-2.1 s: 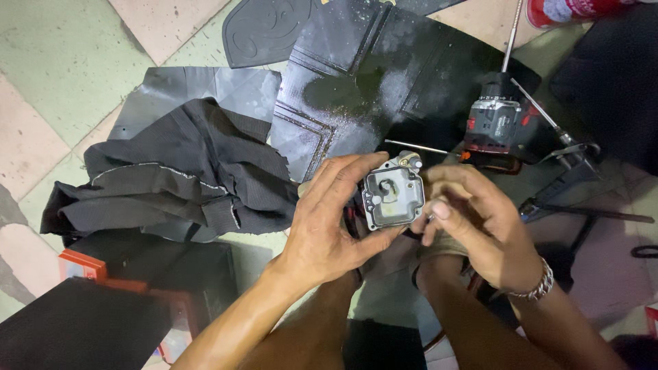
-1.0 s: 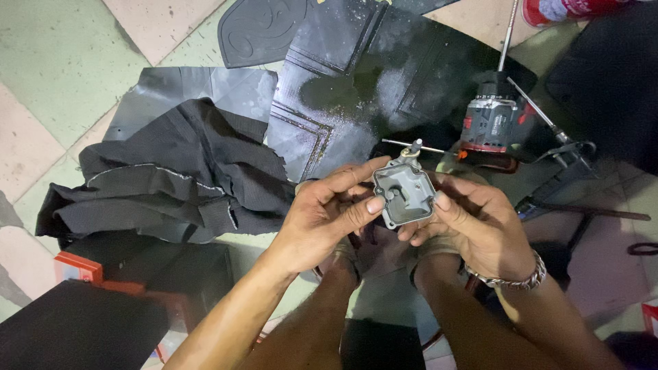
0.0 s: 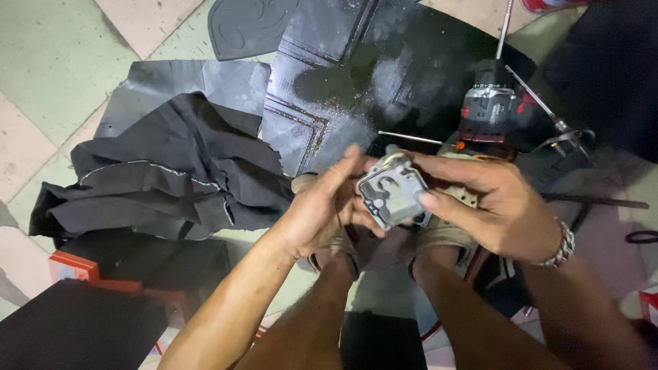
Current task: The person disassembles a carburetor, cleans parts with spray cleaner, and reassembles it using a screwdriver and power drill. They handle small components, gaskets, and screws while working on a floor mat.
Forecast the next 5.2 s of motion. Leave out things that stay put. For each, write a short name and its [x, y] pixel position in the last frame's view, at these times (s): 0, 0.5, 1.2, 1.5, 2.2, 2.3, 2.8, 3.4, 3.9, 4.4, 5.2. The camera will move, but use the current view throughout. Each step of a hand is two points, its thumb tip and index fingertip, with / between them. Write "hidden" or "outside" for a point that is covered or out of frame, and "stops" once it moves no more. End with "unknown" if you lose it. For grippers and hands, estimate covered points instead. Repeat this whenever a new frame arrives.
grey metal carburetor float bowl: [394, 193] [364, 179] [365, 180] [342, 157] [353, 153] [351, 153] [361, 161] [369, 168] [368, 169] [406, 201] [388, 202]
metal carburetor body: hidden [418, 203] [423, 194] [400, 187] [413, 198] [414, 196] [436, 178] [441, 180] [439, 186] [431, 191] [428, 205]
left hand: [354, 154]/[393, 169] [338, 162]/[367, 168] [337, 166]/[364, 166] [317, 147]/[351, 144] [320, 137]/[355, 135] [315, 137]/[348, 130] [328, 152]/[358, 146] [334, 159]/[360, 157] [344, 167]/[363, 155] [375, 229]/[429, 162] [360, 232]/[401, 165]
right hand: [429, 199]/[412, 160] [435, 237]/[437, 161] [409, 225]/[451, 143] [451, 175]/[431, 164] [467, 166]/[398, 168] [472, 171]/[408, 163] [503, 172]/[441, 145] [509, 168]/[436, 149] [503, 166]/[432, 159] [465, 159]/[422, 170] [463, 163]/[421, 170]

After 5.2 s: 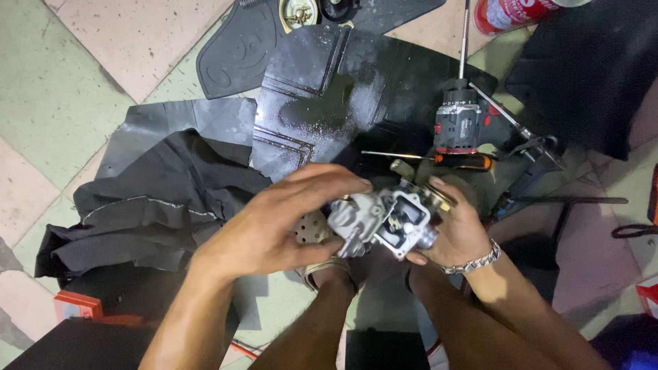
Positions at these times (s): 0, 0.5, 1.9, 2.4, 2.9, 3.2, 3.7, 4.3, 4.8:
grey metal carburetor float bowl: [356, 221] [357, 192] [391, 220] [394, 213] [404, 197] [409, 197] [405, 200] [399, 199] [393, 206]
metal carburetor body: [406, 219] [403, 192] [405, 202] [403, 201] [396, 192] [400, 194] [397, 197] [393, 195] [387, 200]
round brass-coloured cap holding screws: [298, 13] [298, 13] [298, 13] [298, 13] [298, 13] [297, 15] [290, 11] [332, 165] [333, 169]
left hand: [335, 250]/[362, 187] [359, 213]/[338, 174] [389, 252]/[380, 188] [384, 246]/[381, 190] [277, 67]/[273, 64] [275, 16]/[268, 16] [276, 12]/[267, 10] [319, 170]/[314, 169] [323, 175]/[322, 169]
right hand: [435, 177]/[396, 187] [420, 217]/[412, 155] [446, 203]/[380, 168] [403, 225]/[393, 190] [423, 204]/[406, 185] [428, 206]/[409, 188] [421, 210]/[405, 189] [409, 207]/[405, 184] [403, 212]/[396, 191]

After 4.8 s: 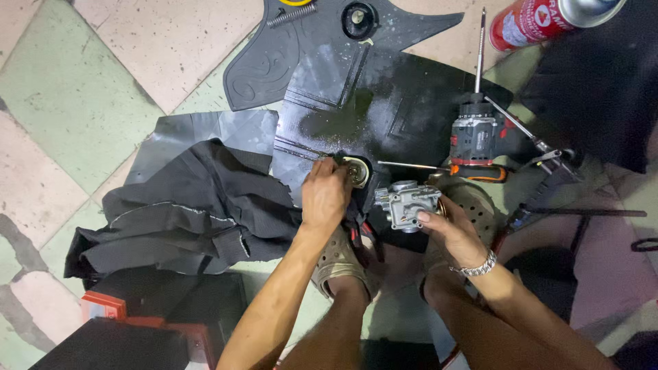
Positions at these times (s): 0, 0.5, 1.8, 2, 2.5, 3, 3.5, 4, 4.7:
metal carburetor body: [407, 202] [407, 203] [417, 193] [418, 194] [437, 192] [414, 209] [414, 198] [418, 187] [413, 194]
small metal screw: hidden hidden [392, 208] [391, 209] [387, 210] [381, 207] [401, 221] [401, 220] hidden
left hand: [346, 177]/[345, 172] [350, 182]/[348, 174] [384, 214]/[385, 205] [383, 215]/[385, 206] [379, 219]/[380, 209] [375, 216]/[375, 206] [393, 232]/[394, 222] [393, 228]/[391, 220] [349, 177]/[347, 172]
right hand: [424, 213]/[416, 194] [423, 216]/[415, 195] [419, 227]/[425, 184] [413, 231]/[427, 180] [411, 227]/[458, 164] [448, 187]/[412, 194] [442, 202]/[417, 193] [424, 219]/[429, 174] [430, 208]/[426, 186]

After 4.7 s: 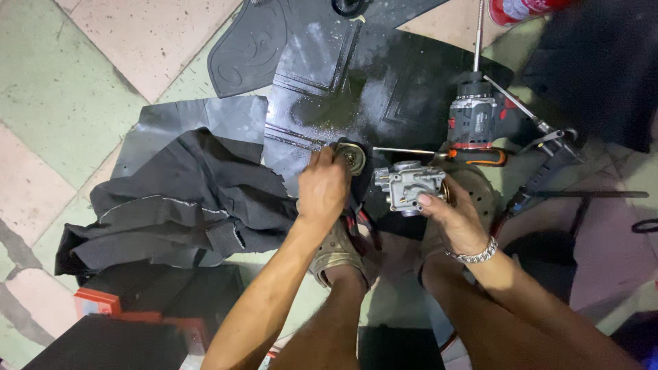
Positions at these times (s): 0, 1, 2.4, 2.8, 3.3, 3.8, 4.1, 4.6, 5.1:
grey metal carburetor float bowl: [413, 191] [406, 202] [405, 204] [405, 215] [405, 220] [396, 213] [402, 211] [413, 216] [410, 217]
metal carburetor body: [408, 184] [411, 185] [415, 197] [409, 201] [408, 204] [407, 205] [413, 205] stops
left hand: [341, 168]/[339, 163] [376, 200]/[377, 193] [391, 221]/[390, 208] [392, 226]/[401, 213] [389, 225]/[397, 215] [402, 227]/[383, 196] [406, 222]/[384, 197] [413, 217]/[394, 193] [385, 198]/[376, 194]
right hand: [425, 198]/[421, 175] [405, 220]/[414, 172] [396, 228]/[419, 182] [389, 240]/[414, 199] [386, 246]/[410, 197] [401, 243]/[398, 188] [404, 237]/[415, 188] [491, 170]/[519, 117] [500, 146]/[508, 87]

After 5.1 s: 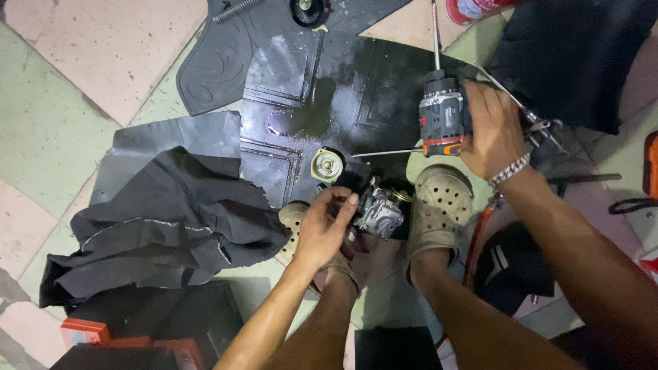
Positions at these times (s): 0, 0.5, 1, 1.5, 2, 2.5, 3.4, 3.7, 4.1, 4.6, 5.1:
grey metal carburetor float bowl: [380, 218] [380, 218] [380, 218] hidden hidden hidden [391, 211] stops
black and red cordless drill: [442, 114] [433, 154] [414, 215] [409, 251] [415, 258] [414, 263] [540, 289] [524, 289] [517, 289] [519, 290] [500, 289]
left hand: [356, 199]/[350, 196] [358, 174]/[357, 163] [372, 187]/[375, 160] [387, 206]/[374, 196] [387, 220]/[380, 204] [387, 225]/[377, 208] [406, 226]/[370, 183] [406, 224]/[369, 181] [401, 227]/[373, 180] stops
right hand: [466, 139]/[468, 81] [425, 185]/[444, 121] [409, 246]/[418, 156] [391, 224]/[389, 193] [390, 235]/[386, 197] [396, 240]/[381, 204] [433, 209]/[408, 200] [423, 206]/[396, 200] [423, 204]/[397, 195] [429, 206]/[400, 200] [437, 229]/[449, 211]

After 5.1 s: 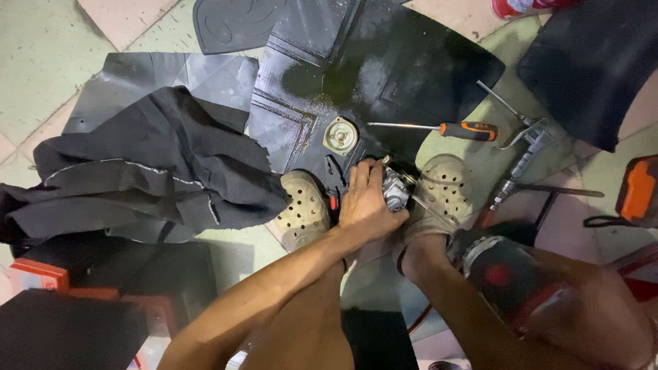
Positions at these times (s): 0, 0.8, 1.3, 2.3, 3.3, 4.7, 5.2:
grey metal carburetor float bowl: [395, 192] [395, 195] [396, 196] [394, 191] [393, 190] [405, 186] [407, 187]
metal carburetor body: [397, 182] [397, 185] [399, 187] [399, 180] [397, 179] [403, 170] [408, 175]
black and red cordless drill: [509, 280] [474, 266] [472, 274] [483, 285] [438, 288] [561, 295] [529, 287]
left hand: [404, 212]/[380, 161] [403, 210]/[380, 163] [403, 215]/[382, 165] [398, 221]/[377, 162] [397, 215]/[380, 162] [410, 213]/[391, 160] [409, 211]/[401, 162]
right hand: [447, 217]/[452, 201] [486, 303]/[489, 239] [489, 299]/[474, 223] [473, 314]/[473, 251] [463, 329]/[459, 239] [440, 193]/[416, 184] [419, 196]/[404, 181]

